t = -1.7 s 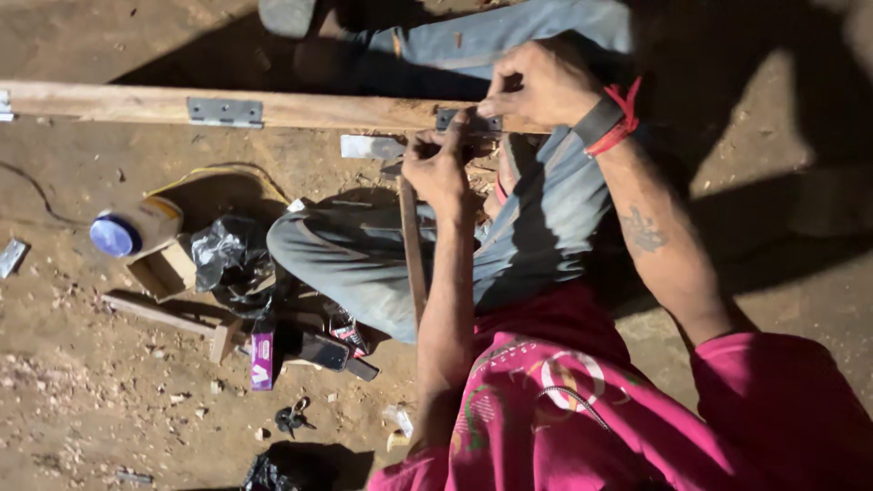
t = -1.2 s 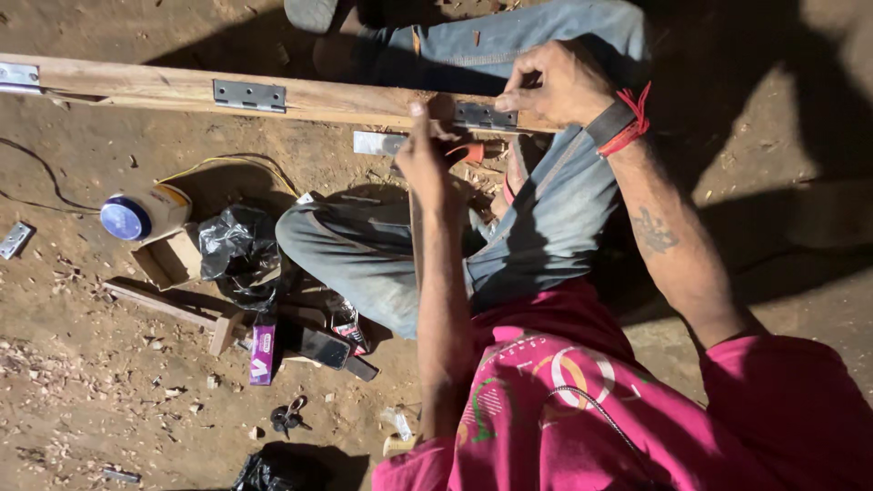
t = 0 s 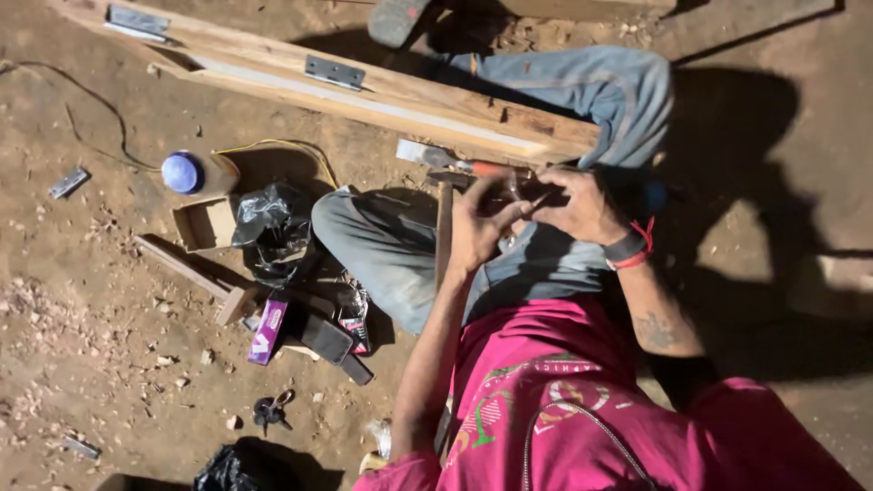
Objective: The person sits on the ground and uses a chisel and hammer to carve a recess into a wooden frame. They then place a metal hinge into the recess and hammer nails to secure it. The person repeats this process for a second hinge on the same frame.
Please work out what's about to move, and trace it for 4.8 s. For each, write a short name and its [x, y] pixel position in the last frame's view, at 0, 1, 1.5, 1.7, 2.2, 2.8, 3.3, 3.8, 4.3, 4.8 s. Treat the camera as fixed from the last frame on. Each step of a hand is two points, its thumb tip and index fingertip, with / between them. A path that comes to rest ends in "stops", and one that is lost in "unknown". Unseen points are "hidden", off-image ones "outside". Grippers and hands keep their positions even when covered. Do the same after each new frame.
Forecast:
dark metal hinge: [535, 194] [526, 182] [520, 186] [522, 155] [516, 123] [515, 121] [521, 112] [529, 103] [518, 118] [525, 126]
left hand: [524, 207]/[511, 179] [525, 199]/[507, 178] [515, 189]/[510, 175] [514, 182]/[494, 159] [504, 144]/[495, 144] [514, 140]/[506, 141] [391, 223]/[389, 218] [329, 298]/[318, 290] [348, 285]/[347, 277] [336, 281]/[334, 278]
right hand: [530, 212]/[538, 181] [532, 195]/[545, 194] [521, 204]/[528, 170] [541, 169]/[536, 143] [529, 140]/[528, 115] [532, 140]/[536, 125] [532, 125]/[542, 119] [557, 116]/[560, 111] [540, 123]/[544, 112] [551, 158]/[553, 139]

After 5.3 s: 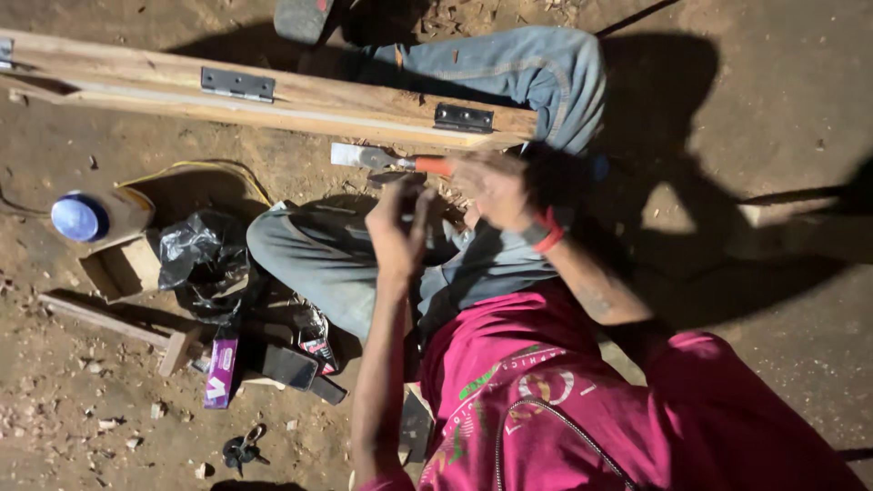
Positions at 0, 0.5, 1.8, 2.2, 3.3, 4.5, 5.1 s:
wooden-handled hammer: [412, 266] [412, 266] [392, 280] [426, 216] [419, 206] [390, 200] [384, 192]
left hand: [432, 193]/[421, 179] [459, 133]/[448, 118] [401, 262]/[382, 227] [435, 247]/[406, 201] [428, 241]/[401, 196] [410, 226]/[391, 216] [402, 223]/[384, 218]
right hand: [458, 178]/[453, 158] [477, 106]/[474, 99] [470, 110]/[474, 63] [473, 111]/[474, 72] [470, 129]/[478, 110] [469, 135]/[484, 126] [463, 125]/[481, 119]

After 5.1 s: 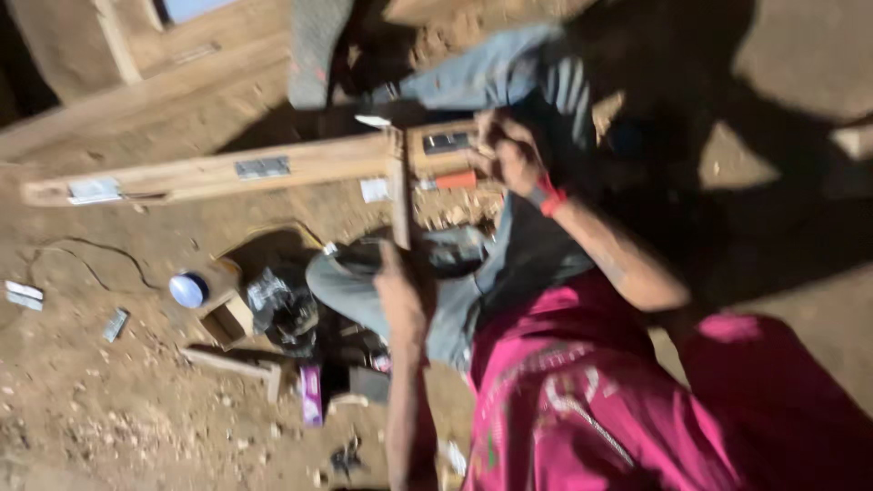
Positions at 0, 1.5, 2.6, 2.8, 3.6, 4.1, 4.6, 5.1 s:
wooden-handled hammer: [401, 225] [414, 289] [440, 299] [440, 299] [437, 291] [440, 301] [459, 237] [448, 229]
left hand: [424, 249]/[407, 248] [435, 298]/[429, 296] [377, 327]/[369, 321] [373, 323]/[360, 323] [443, 256]/[424, 224] [447, 276]/[423, 243] [470, 267]/[440, 229] [463, 274]/[431, 244]
right hand: [462, 145]/[477, 135] [524, 113]/[520, 92] [516, 116]/[522, 107] [541, 140]/[544, 123] [500, 139]/[492, 130] [492, 129]/[487, 122] [494, 125]/[485, 110] [484, 132]/[477, 82]

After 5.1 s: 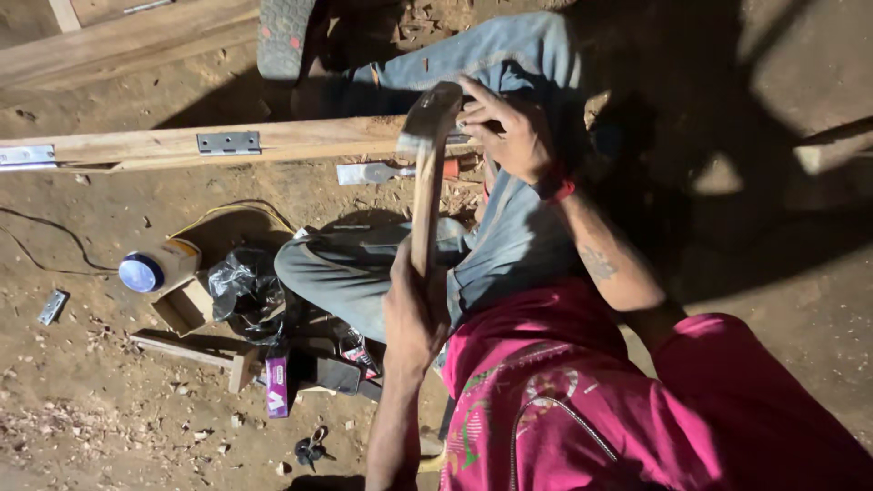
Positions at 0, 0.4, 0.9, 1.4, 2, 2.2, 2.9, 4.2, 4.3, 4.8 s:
wooden-handled hammer: [424, 225] [383, 235] [331, 250] [289, 353] [312, 401] [422, 218] [420, 289] [431, 313] stops
left hand: [437, 273]/[406, 242] [410, 289]/[389, 261] [410, 275]/[389, 268] [410, 279]/[398, 281] [402, 263]/[403, 255] [427, 243]/[411, 244] [446, 261]/[438, 258] [395, 223]/[382, 212] [395, 225]/[384, 217] [400, 248]/[391, 250]
right hand: [466, 127]/[462, 76] [508, 102]/[514, 34] [502, 117]/[507, 31] [502, 124]/[503, 42] [501, 118]/[503, 37] [511, 111]/[507, 34] [479, 107]/[477, 76] [441, 258]/[414, 228] [426, 250]/[410, 233] [414, 252]/[406, 234]

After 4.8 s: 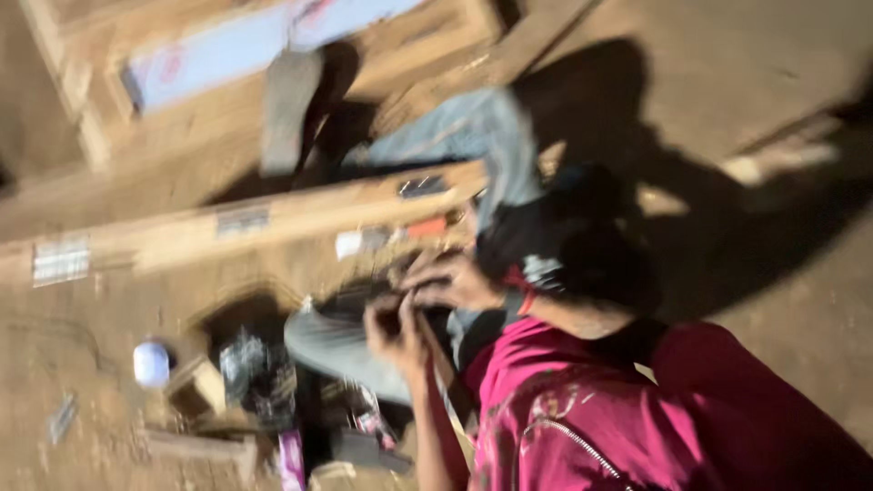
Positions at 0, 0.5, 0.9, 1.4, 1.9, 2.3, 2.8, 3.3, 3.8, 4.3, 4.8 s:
wooden-handled hammer: [439, 357] [430, 338] [405, 351] [392, 305] [386, 266] [273, 432] [337, 437] [364, 346] [398, 269] [394, 272] [383, 336]
left hand: [405, 301]/[397, 303] [432, 302]/[399, 284] [417, 325]/[384, 304] [431, 332]/[389, 307] [414, 295]/[375, 266] [393, 316]/[386, 310] [387, 314]/[369, 290] [398, 294]/[374, 282] [402, 284]/[390, 285] [408, 284]/[394, 291] [406, 330]/[408, 335]
right hand: [419, 300]/[409, 285] [417, 176]/[413, 169] [417, 175]/[414, 172] [415, 181]/[404, 162] [414, 186]/[401, 145] [433, 199]/[427, 154] [434, 197]/[433, 168] [427, 197]/[427, 166] [428, 195]/[427, 162] [439, 200]/[433, 163] [433, 177]/[421, 154]

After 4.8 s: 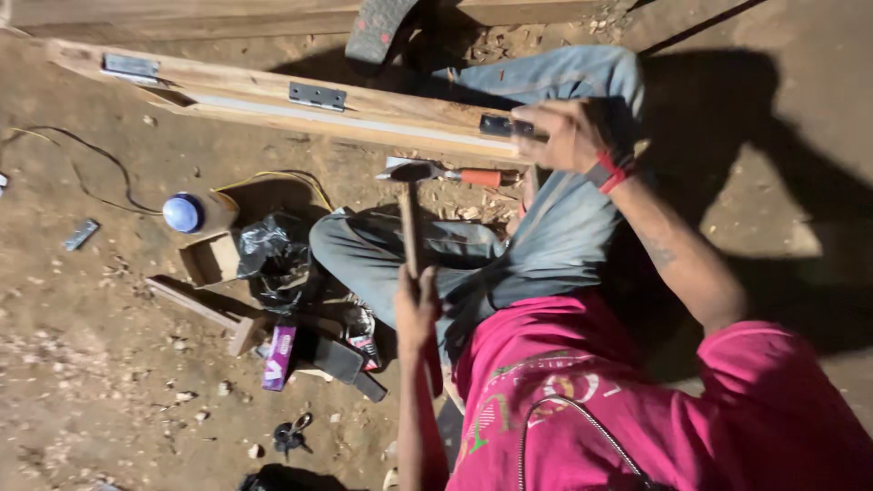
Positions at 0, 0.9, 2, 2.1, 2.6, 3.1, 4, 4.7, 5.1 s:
wooden-handled hammer: [415, 266] [403, 257] [457, 198] [436, 193] [441, 210] [461, 209] [461, 212] [427, 232] [415, 250]
left hand: [430, 270]/[429, 276] [422, 286]/[401, 265] [459, 219]/[443, 183] [444, 212]/[429, 191] [448, 224]/[432, 195] [463, 228]/[473, 180] [463, 233]/[477, 182] [437, 255]/[417, 209] [431, 269]/[400, 235]
right hand: [513, 131]/[511, 102] [515, 122]/[497, 104] [533, 141]/[530, 116] [529, 151]/[526, 127] [528, 149]/[533, 141] [524, 156]/[537, 157] [537, 159]/[547, 155] [521, 156]/[526, 132] [520, 187]/[531, 176]

